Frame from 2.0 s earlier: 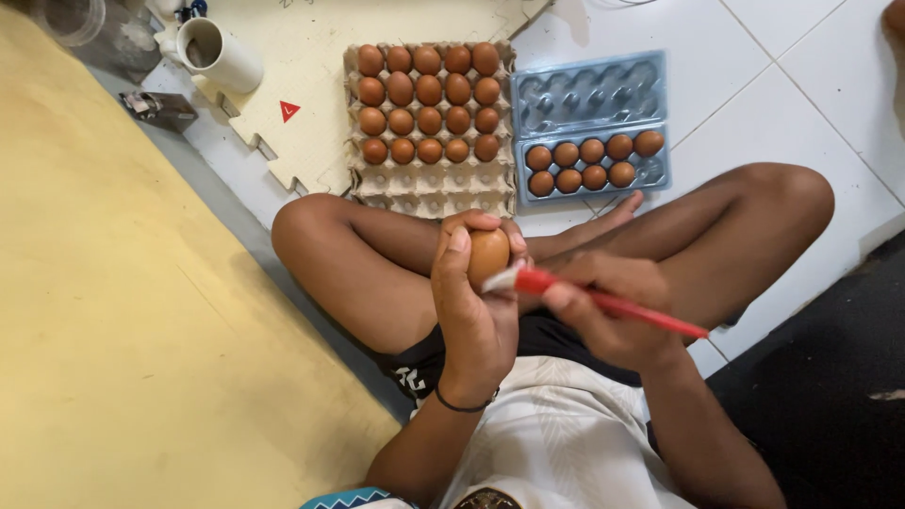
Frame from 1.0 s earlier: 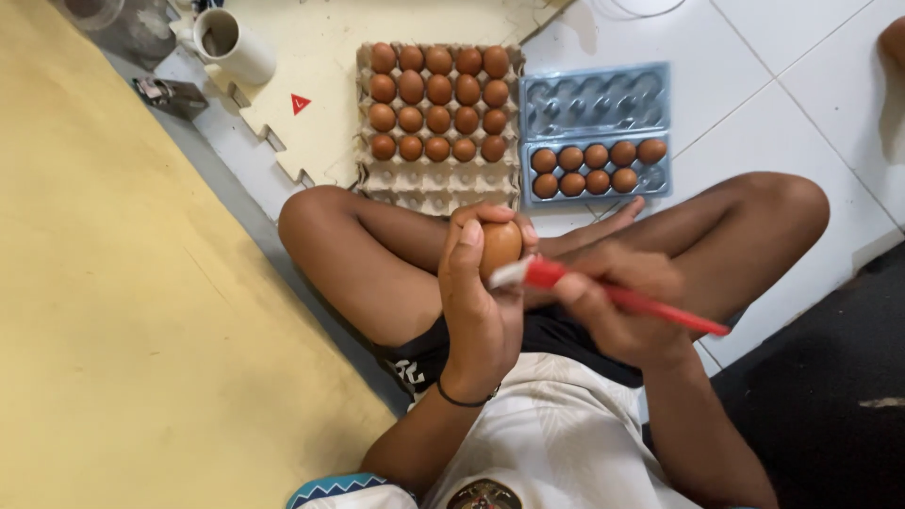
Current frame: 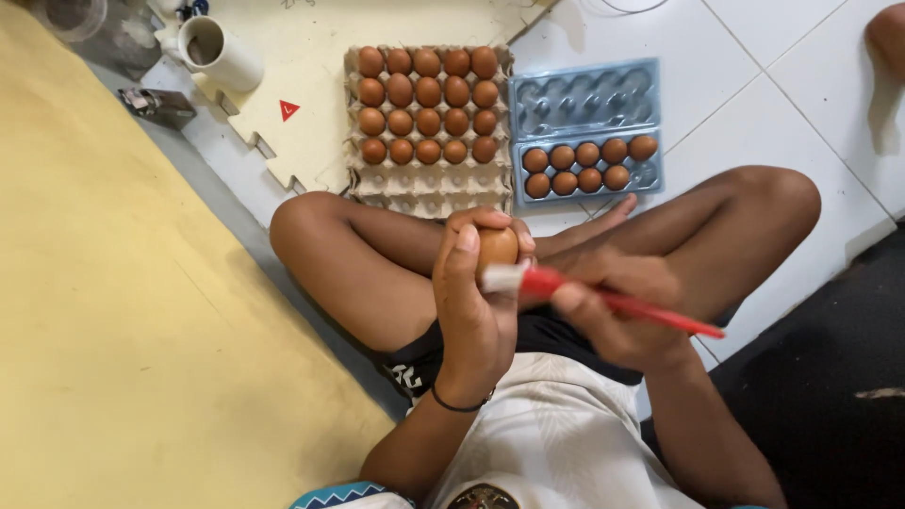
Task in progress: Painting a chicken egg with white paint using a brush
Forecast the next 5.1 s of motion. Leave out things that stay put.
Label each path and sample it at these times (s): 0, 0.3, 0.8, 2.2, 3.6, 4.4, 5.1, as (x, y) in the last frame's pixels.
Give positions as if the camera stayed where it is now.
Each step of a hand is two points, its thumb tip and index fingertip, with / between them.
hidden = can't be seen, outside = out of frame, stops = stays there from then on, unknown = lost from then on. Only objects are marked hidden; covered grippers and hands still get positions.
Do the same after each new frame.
red paintbrush with white bristles: (604, 300) (617, 286) (605, 292) (611, 289) (615, 285) (615, 290) (598, 317)
left hand: (468, 229)/(500, 222) (466, 224)/(501, 219) (472, 223)/(506, 218) (479, 222)/(512, 217) (480, 225)/(510, 223) (483, 226)/(511, 215) (495, 228)/(519, 218)
right hand: (557, 283)/(560, 295) (578, 257)/(573, 273) (559, 274)/(559, 285) (561, 271)/(564, 278) (569, 259)/(567, 276) (574, 270)/(573, 276) (537, 299)/(543, 306)

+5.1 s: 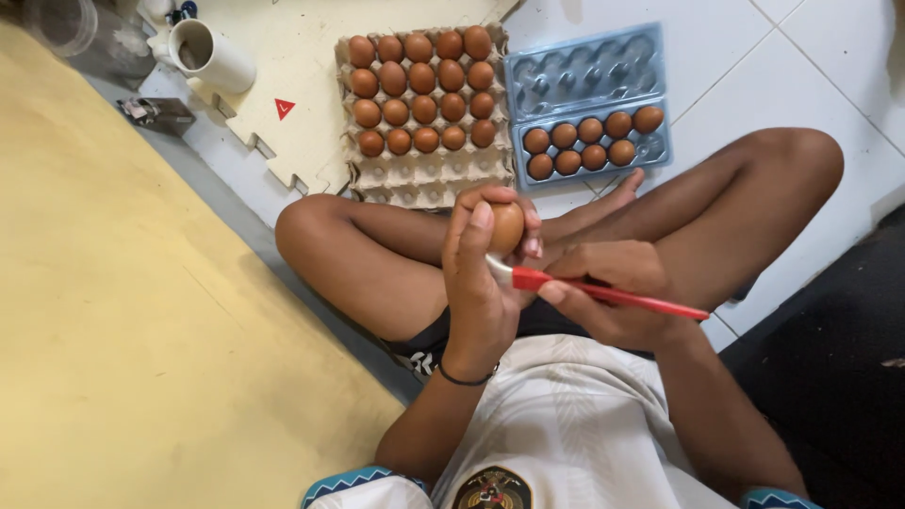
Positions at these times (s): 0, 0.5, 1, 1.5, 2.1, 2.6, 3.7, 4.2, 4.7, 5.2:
brown egg: (503, 228) (492, 224) (493, 223) (483, 225) (477, 222) (482, 223) (486, 225) stops
red paintbrush with white bristles: (597, 293) (584, 288) (589, 279) (588, 265) (553, 299) (552, 300) (586, 266) (591, 264) (596, 263) (599, 257)
left hand: (484, 208)/(510, 196) (472, 206)/(495, 196) (474, 207)/(499, 195) (457, 204)/(486, 194) (453, 200)/(480, 194) (457, 201)/(486, 196) (463, 204)/(489, 200) (464, 207)/(490, 203) (466, 202)/(492, 199) (467, 205)/(495, 198)
right hand: (533, 278)/(540, 285) (526, 274)/(527, 279) (533, 263)/(538, 273) (548, 243)/(554, 250) (511, 281)/(513, 280) (514, 287)/(517, 281) (549, 253)/(554, 254) (556, 251)/(554, 262) (555, 251)/(557, 256) (558, 246)/(561, 253)

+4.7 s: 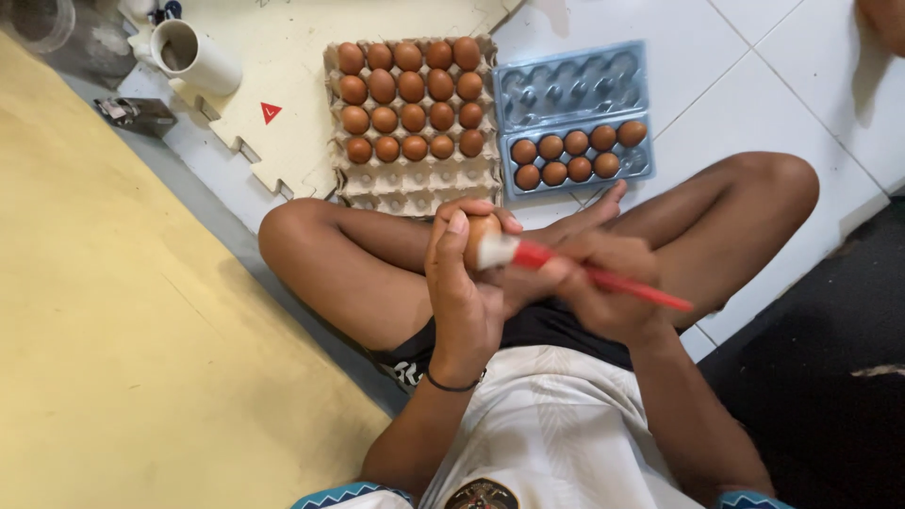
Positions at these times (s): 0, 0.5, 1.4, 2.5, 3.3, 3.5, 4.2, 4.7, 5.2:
red paintbrush with white bristles: (585, 274) (588, 269) (579, 292) (582, 281) (592, 264) (574, 286) (574, 290) (588, 279) (582, 279)
right hand: (546, 262)/(548, 267) (548, 257)/(551, 264) (527, 280)/(528, 286) (534, 266)/(541, 270) (556, 247)/(552, 259) (528, 277)/(533, 282) (523, 274)/(525, 281) (548, 267)/(553, 271) (542, 266)/(547, 270)

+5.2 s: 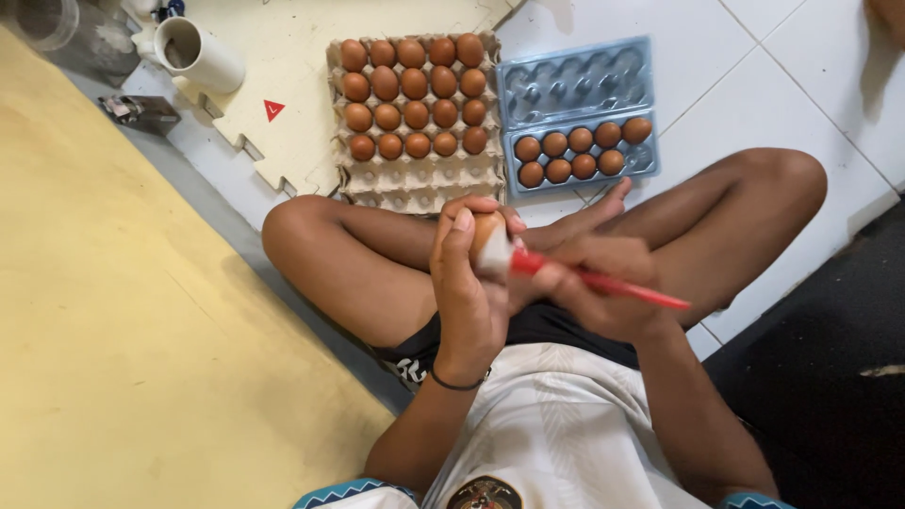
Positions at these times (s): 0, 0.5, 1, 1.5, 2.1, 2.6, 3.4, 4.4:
red paintbrush with white bristles: (583, 279) (582, 288) (584, 281) (593, 271) (575, 295) (575, 296) (589, 277) (580, 290)
right hand: (543, 266)/(548, 270) (530, 277)/(536, 283) (542, 268)/(549, 273) (553, 257)/(553, 263) (517, 284)/(526, 288) (521, 285)/(526, 292) (540, 258)/(546, 264) (535, 277)/(542, 283)

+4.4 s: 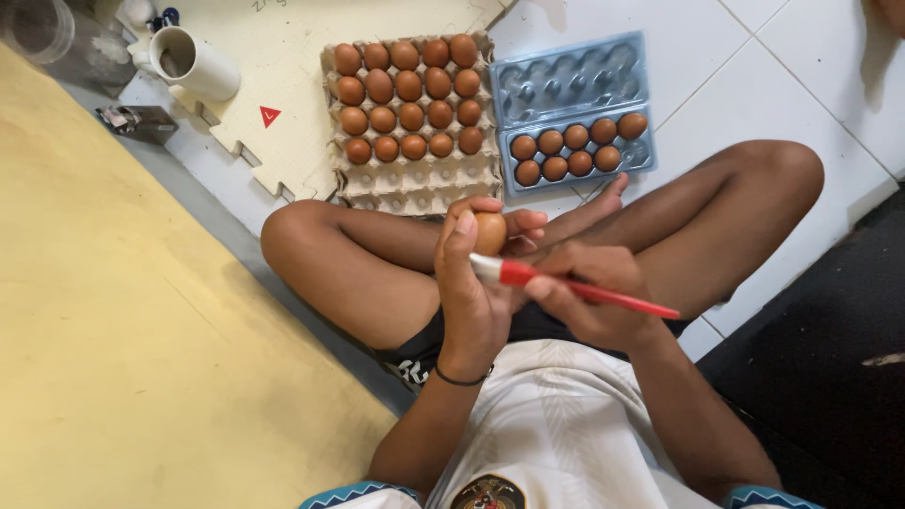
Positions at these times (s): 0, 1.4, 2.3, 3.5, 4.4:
red paintbrush with white bristles: (573, 288) (573, 290) (575, 294) (590, 271) (576, 295)
right hand: (528, 276)/(535, 282) (522, 279)/(527, 288) (522, 283)/(526, 288) (554, 257)/(549, 261) (523, 285)/(530, 295)

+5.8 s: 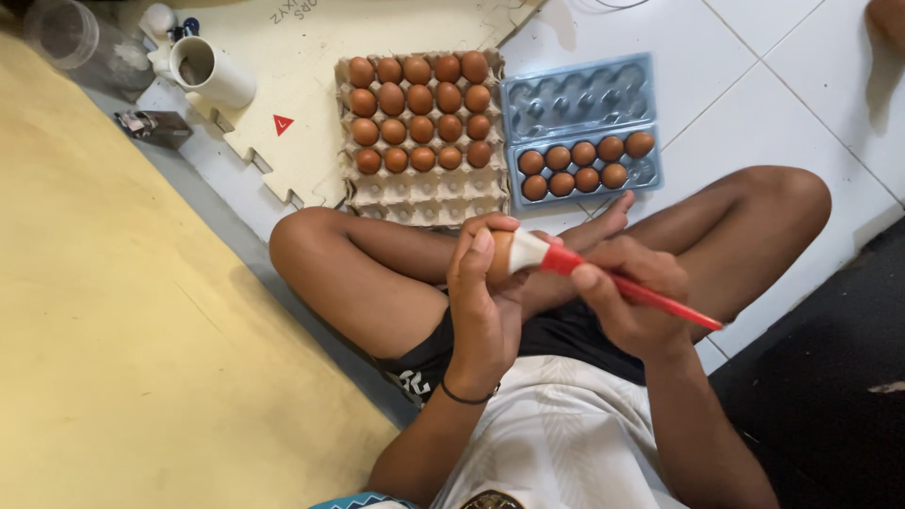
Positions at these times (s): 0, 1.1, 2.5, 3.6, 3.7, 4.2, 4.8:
red paintbrush with white bristles: (617, 284) (602, 292) (587, 308) (585, 308) (594, 287) (580, 303) (585, 301)
left hand: (484, 231)/(513, 223) (484, 232)/(509, 225) (480, 232)/(505, 223) stops
right hand: (580, 262)/(579, 270) (563, 278)/(564, 288) (533, 295)/(537, 301) (533, 295)/(537, 300) (552, 275)/(553, 277) (531, 292)/(537, 298) (539, 290)/(542, 300)

